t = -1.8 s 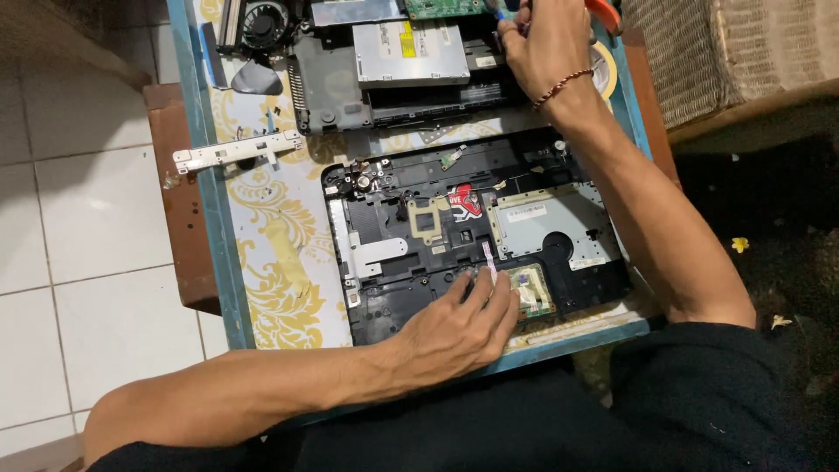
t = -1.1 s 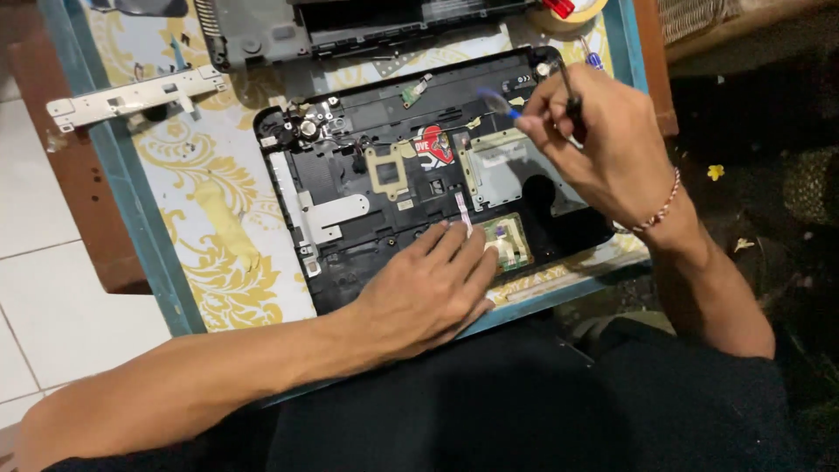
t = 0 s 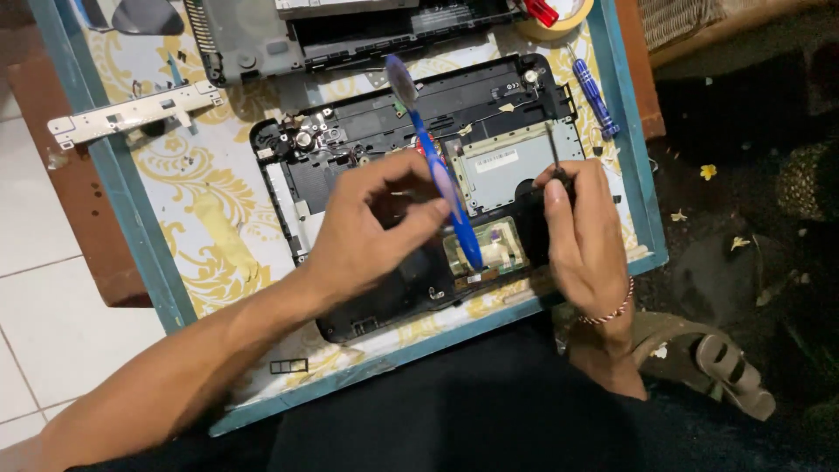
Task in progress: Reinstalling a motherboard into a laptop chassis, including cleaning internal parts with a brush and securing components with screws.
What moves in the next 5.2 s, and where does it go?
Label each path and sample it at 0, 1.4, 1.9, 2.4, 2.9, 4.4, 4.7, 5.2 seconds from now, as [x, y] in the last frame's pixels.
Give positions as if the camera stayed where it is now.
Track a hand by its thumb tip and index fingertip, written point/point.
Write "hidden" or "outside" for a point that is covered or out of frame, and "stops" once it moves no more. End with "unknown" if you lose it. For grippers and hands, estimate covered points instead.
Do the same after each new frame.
blue toothbrush: [438, 168] [545, 235] [544, 217] [493, 226] [478, 226] [417, 239] [426, 232] [483, 193]
red and black handled screwdriver: [561, 177] [547, 128] stops
left hand: [445, 206]/[449, 203] [440, 213]/[451, 187] [439, 213]/[446, 196] [387, 200]/[439, 190] [386, 202]/[435, 196] [345, 196]/[426, 192] [347, 193]/[430, 170] [375, 175]/[409, 155]
right hand: [558, 186]/[542, 183] [562, 244]/[566, 230] [563, 224]/[570, 214] [522, 231]/[522, 214] [505, 231]/[502, 214] [450, 250]/[455, 233] [456, 243]/[460, 223] [505, 205]/[507, 192]

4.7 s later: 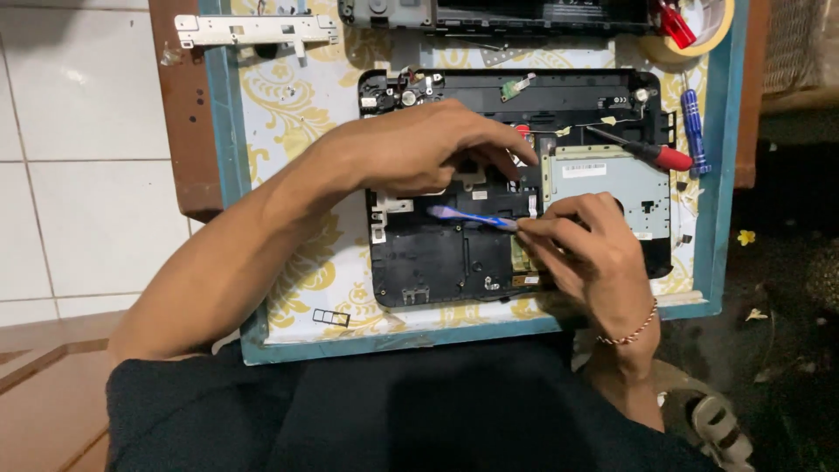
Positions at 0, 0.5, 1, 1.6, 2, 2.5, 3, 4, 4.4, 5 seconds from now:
blue toothbrush: [498, 222] [569, 197] [575, 199] [605, 178] [642, 170] [623, 188] [703, 231] [692, 233] [684, 237] [683, 231]
left hand: [439, 162]/[531, 160] [473, 151]/[514, 140] [475, 149]/[499, 136] [489, 179]/[501, 158] [487, 177]/[501, 154] [497, 177]/[509, 152] [505, 200]/[525, 158] stops
right hand: [526, 240]/[536, 221] [588, 214]/[596, 202] [599, 213]/[606, 197] [623, 191]/[632, 183] [649, 187]/[659, 181] [642, 200]/[647, 194] [711, 239]/[716, 238] [714, 261]/[721, 248] [716, 250]/[721, 239] [711, 255]/[714, 238]

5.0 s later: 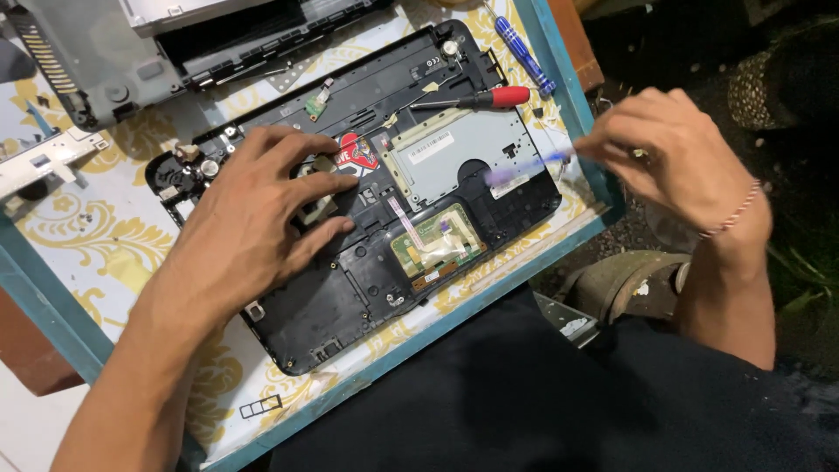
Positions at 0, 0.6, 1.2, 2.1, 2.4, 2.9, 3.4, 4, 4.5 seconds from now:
blue toothbrush: [553, 159] [563, 184] [581, 186] [569, 182] [568, 190] [583, 208] [570, 193] [583, 178] [563, 182]
right hand: [586, 171]/[582, 154] [590, 194]/[586, 184] [605, 196]/[598, 182] [598, 198]/[593, 185] [600, 202]/[596, 189] [610, 210]/[601, 196] [596, 198]/[590, 188] [611, 183]/[593, 167] [575, 185]/[579, 173]

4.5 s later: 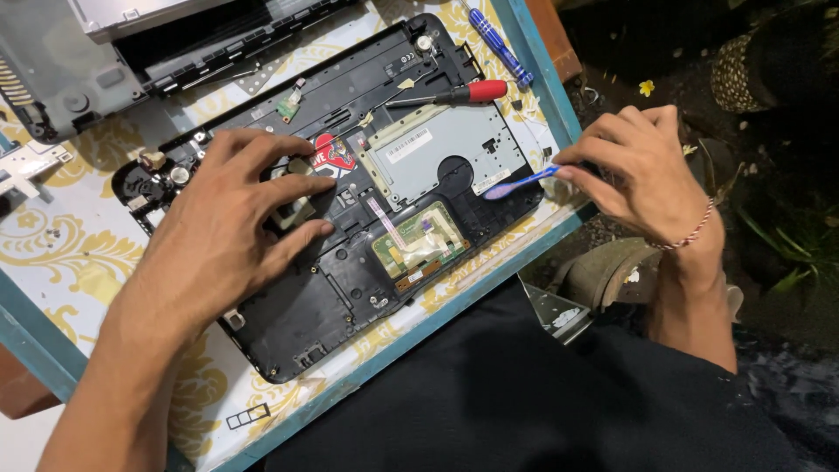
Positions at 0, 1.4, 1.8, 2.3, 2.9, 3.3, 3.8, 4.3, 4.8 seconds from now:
blue toothbrush: [544, 174] [550, 178] [554, 168] [553, 177] [559, 187] [581, 169] [555, 169] [560, 172] [564, 180]
right hand: [556, 177]/[559, 165] [561, 182]/[560, 168] [566, 174]/[565, 162] [565, 177]/[568, 164] [572, 188]/[574, 176] [595, 174]/[603, 160] [567, 177]/[573, 165] [574, 183]/[580, 166] [576, 190]/[579, 173]

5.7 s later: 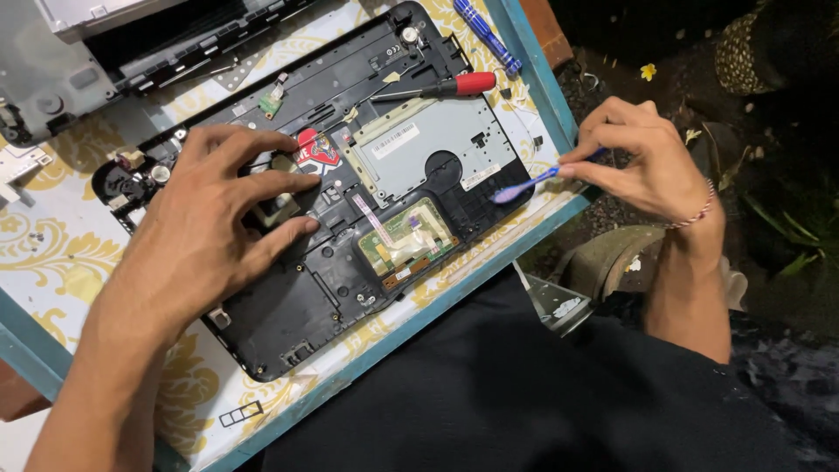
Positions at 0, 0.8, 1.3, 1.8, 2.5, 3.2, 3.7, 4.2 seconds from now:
blue toothbrush: [551, 173] [533, 185] [538, 161] [579, 163] [583, 161] [541, 189] [542, 184] [510, 174]
right hand: [558, 174]/[564, 162] [543, 189]/[548, 173] [550, 166]/[559, 153] [589, 169]/[598, 154] [598, 166]/[612, 146] [555, 193]/[558, 181] [560, 187]/[561, 171] [523, 177]/[529, 163]

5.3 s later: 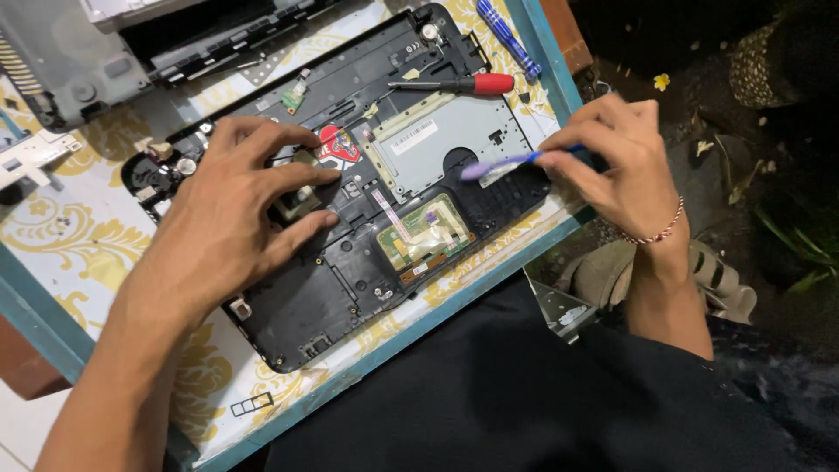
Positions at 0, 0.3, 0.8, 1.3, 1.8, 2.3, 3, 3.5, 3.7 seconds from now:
blue toothbrush: [527, 159] [505, 81] [360, 52] [449, 89] [440, 102] [411, 90] [364, 116] [308, 115] [309, 120]
red and black handled screwdriver: [458, 84] [458, 84] [398, 87] [436, 88] [428, 78] [407, 64] [381, 66] hidden hidden
left hand: [336, 224]/[334, 175] [336, 226]/[330, 177] [300, 187]/[297, 154] [264, 147]/[258, 107] [205, 105]/[208, 71] [101, 88]/[116, 66] [54, 72]/[58, 54] [69, 86]/[83, 79] [79, 87]/[93, 85]
right hand: [539, 158]/[548, 148] [537, 101]/[529, 91] [401, 48]/[398, 34] [462, 98]/[460, 69] [437, 90]/[449, 77] [414, 75]/[425, 62] [342, 91]/[343, 66] [305, 112]/[293, 94] [299, 119]/[300, 95]

